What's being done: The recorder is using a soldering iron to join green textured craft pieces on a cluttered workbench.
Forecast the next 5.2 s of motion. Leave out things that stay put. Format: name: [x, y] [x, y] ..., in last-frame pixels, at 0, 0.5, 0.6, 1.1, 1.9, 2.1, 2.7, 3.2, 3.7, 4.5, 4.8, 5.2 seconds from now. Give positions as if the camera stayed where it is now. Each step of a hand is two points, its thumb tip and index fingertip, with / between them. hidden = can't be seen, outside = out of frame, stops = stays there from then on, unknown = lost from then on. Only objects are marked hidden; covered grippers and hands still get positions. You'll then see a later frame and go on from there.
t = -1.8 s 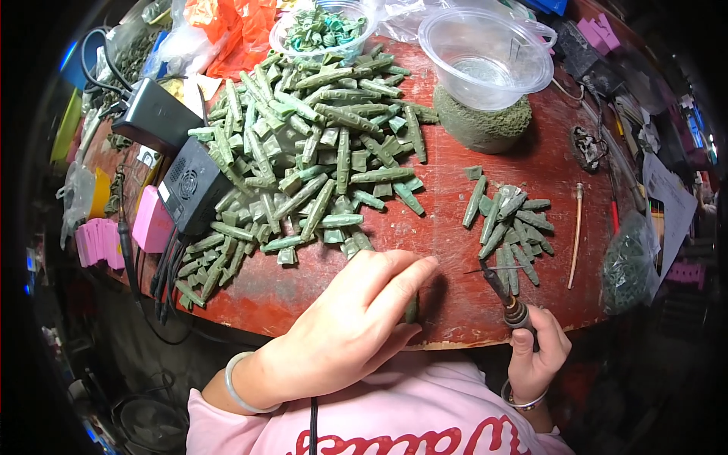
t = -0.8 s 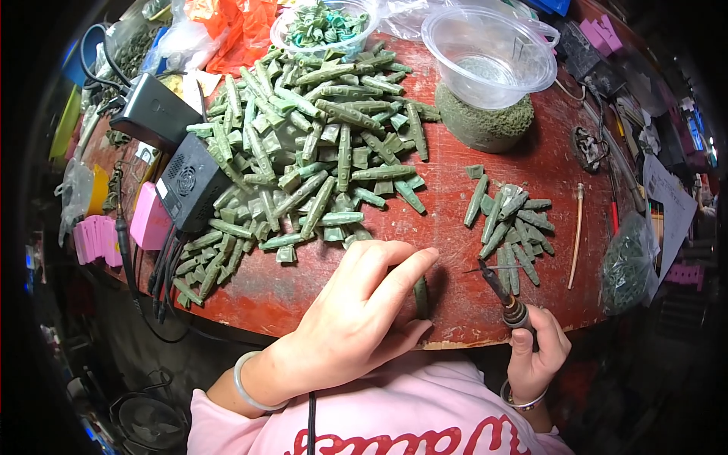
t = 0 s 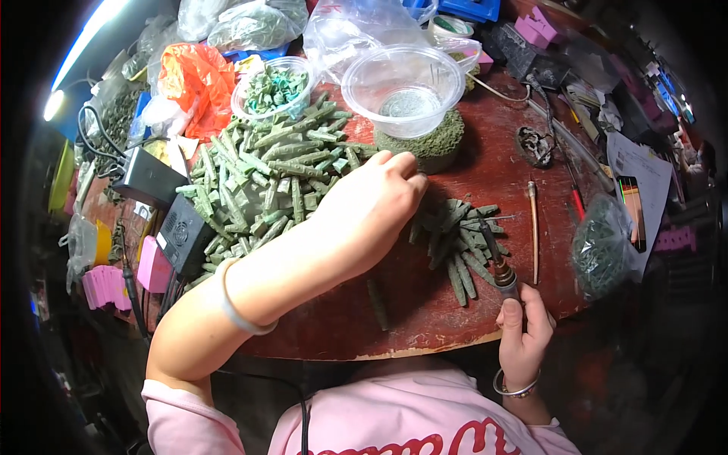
soldering iron: [500, 268] [500, 192] [496, 186] [503, 185] [514, 222] [451, 309] [439, 322] [439, 323] [440, 325] [439, 327] [440, 329] [445, 328]
small square green craft piece: [398, 234] [386, 264] [383, 268] [371, 286] [355, 310] [364, 309] [368, 309] [368, 309] hidden hidden [369, 309] [370, 309]
left hand: [400, 206]/[416, 185] [382, 278]/[384, 263] [359, 317]/[362, 299] [338, 328]/[341, 312] [355, 324]/[350, 305] [360, 323]/[357, 306] stops
right hand: [501, 301]/[509, 289] [515, 228]/[523, 209] [514, 220]/[520, 202] [517, 217]/[521, 201] [518, 260]/[525, 242] [467, 326]/[475, 301] [453, 343]/[461, 311] [453, 343]/[461, 312] [454, 344]/[462, 312] stops

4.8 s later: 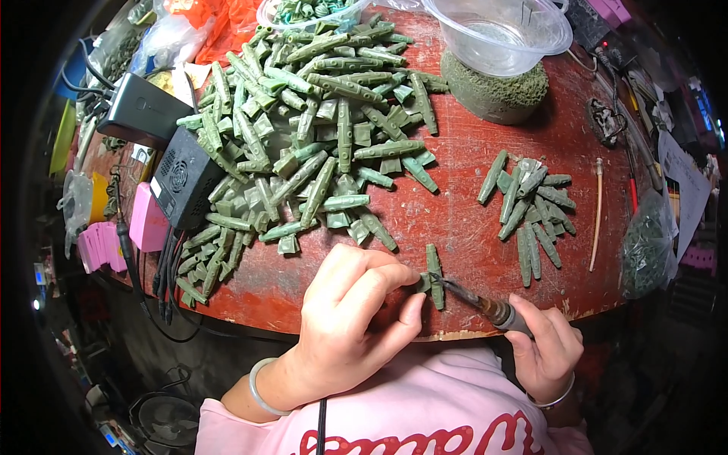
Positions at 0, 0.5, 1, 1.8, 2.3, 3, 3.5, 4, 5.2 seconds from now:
soldering iron: [489, 307] [495, 308] [498, 307] [551, 162] [556, 171] [495, 301] [494, 300] [492, 302] [548, 231]
right hand: [502, 332]/[517, 295] [505, 332]/[520, 295] [507, 330]/[523, 295] [575, 203]/[580, 166] [572, 216]/[582, 181] [506, 322]/[523, 287] [505, 321]/[521, 285] [505, 323]/[521, 288] [557, 265]/[573, 235]

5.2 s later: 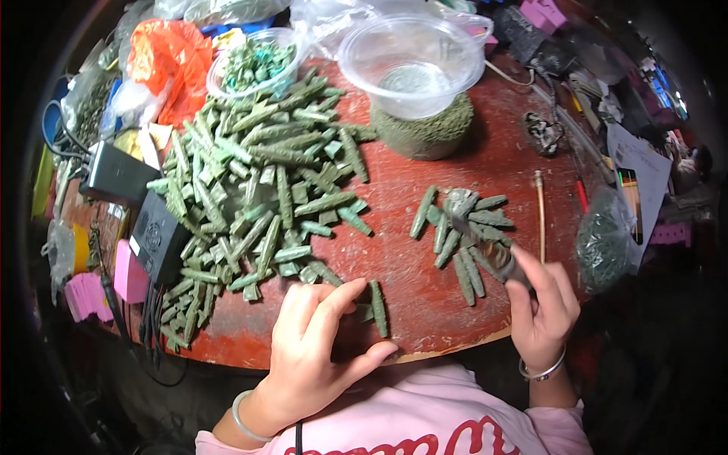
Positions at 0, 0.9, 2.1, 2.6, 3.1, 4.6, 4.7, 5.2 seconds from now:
soldering iron: [491, 250] [479, 180] [454, 321] [447, 323] hidden [451, 317] stops
left hand: [385, 344]/[362, 284] [370, 332]/[367, 266] [391, 346]/[366, 271] stops
right hand: [506, 280]/[516, 250] [499, 218]/[507, 184] [465, 339]/[475, 304] [463, 340]/[470, 305] unknown

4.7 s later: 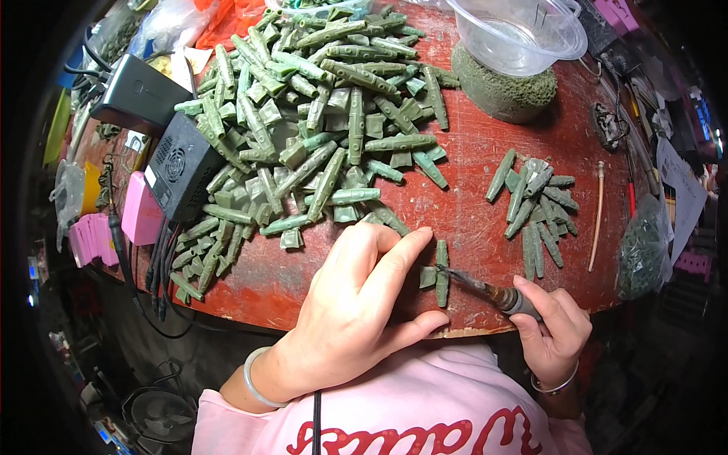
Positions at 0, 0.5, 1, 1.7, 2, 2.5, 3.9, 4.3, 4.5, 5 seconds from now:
soldering iron: [498, 295] [498, 297] [506, 296] [499, 293] [496, 292] [497, 296] [553, 216] [495, 300] stops
left hand: [434, 317]/[429, 230] [433, 315]/[429, 230] [433, 314]/[429, 230] [431, 312]/[429, 231] [433, 314]/[430, 230] [434, 313]/[429, 231] [374, 264]/[334, 318] [373, 260]/[335, 313] stops

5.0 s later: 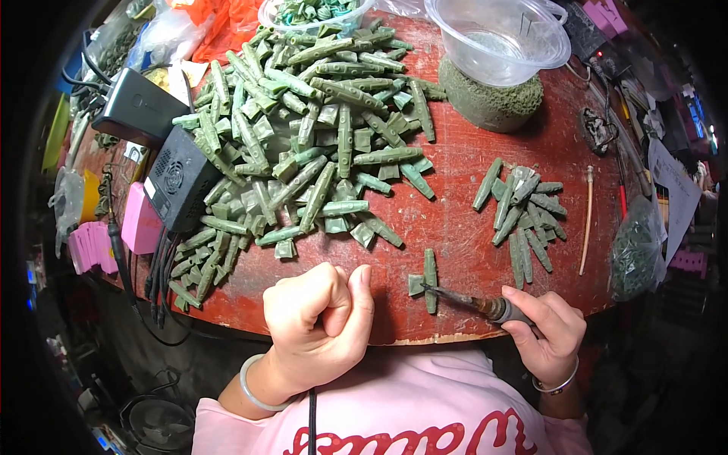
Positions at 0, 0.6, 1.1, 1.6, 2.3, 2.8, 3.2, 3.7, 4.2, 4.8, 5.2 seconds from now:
soldering iron: [485, 305] [502, 298] [505, 297] [503, 295] [492, 305] [486, 304] [486, 303] [488, 302] [489, 301] [488, 304] [507, 300]
left hand: [364, 269]/[331, 318] [395, 293]/[367, 292] [425, 323]/[422, 238] [423, 318]/[424, 243] [426, 318]/[419, 246] [423, 317]/[416, 247] [425, 318]/[419, 247] [431, 321]/[421, 249] [432, 323]/[421, 251] [429, 320]/[421, 247] [432, 320]/[420, 244]
right hand: [496, 324]/[508, 287] [504, 317]/[518, 280] [509, 314]/[522, 278] [508, 314]/[522, 277] [499, 323]/[513, 285] [494, 323]/[508, 286] [494, 322]/[508, 284] [496, 320]/[507, 283] [496, 320]/[509, 282] [494, 323]/[508, 285] [501, 319]/[516, 287]

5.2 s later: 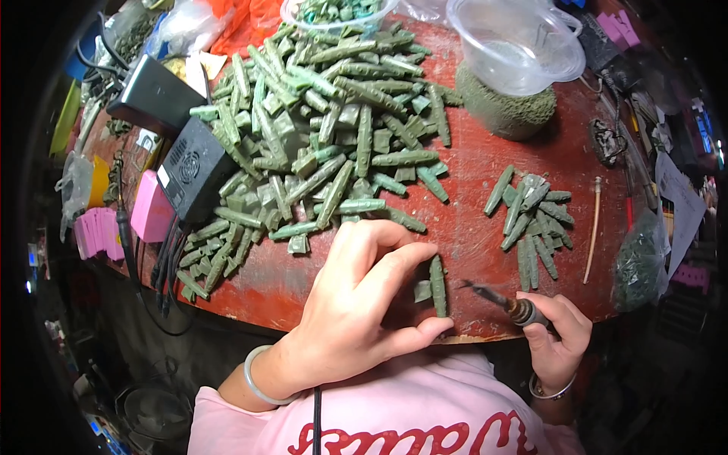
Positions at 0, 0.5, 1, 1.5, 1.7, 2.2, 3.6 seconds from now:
soldering iron: [512, 306] [484, 249] [483, 242] [495, 235] [565, 196] [561, 179] [488, 302]
long tapered green craft piece: [438, 286] [453, 296] [456, 307] [443, 297] [422, 276] [424, 274] [422, 267]
small square green craft piece: [423, 291] [438, 303] [440, 317] [435, 307] [419, 288] [433, 282] [438, 258]
left hand: [438, 322]/[431, 246] [450, 331]/[445, 255] [450, 336]/[459, 260] [443, 340]/[444, 248] [428, 322]/[421, 233] [430, 313]/[423, 228] [437, 303]/[415, 215]
right hand: [505, 324]/[522, 293] [461, 329]/[476, 292] [462, 326]/[471, 294] [490, 299]/[487, 275] [559, 246]/[570, 226] [571, 220]/[578, 204] [488, 320]/[512, 303]

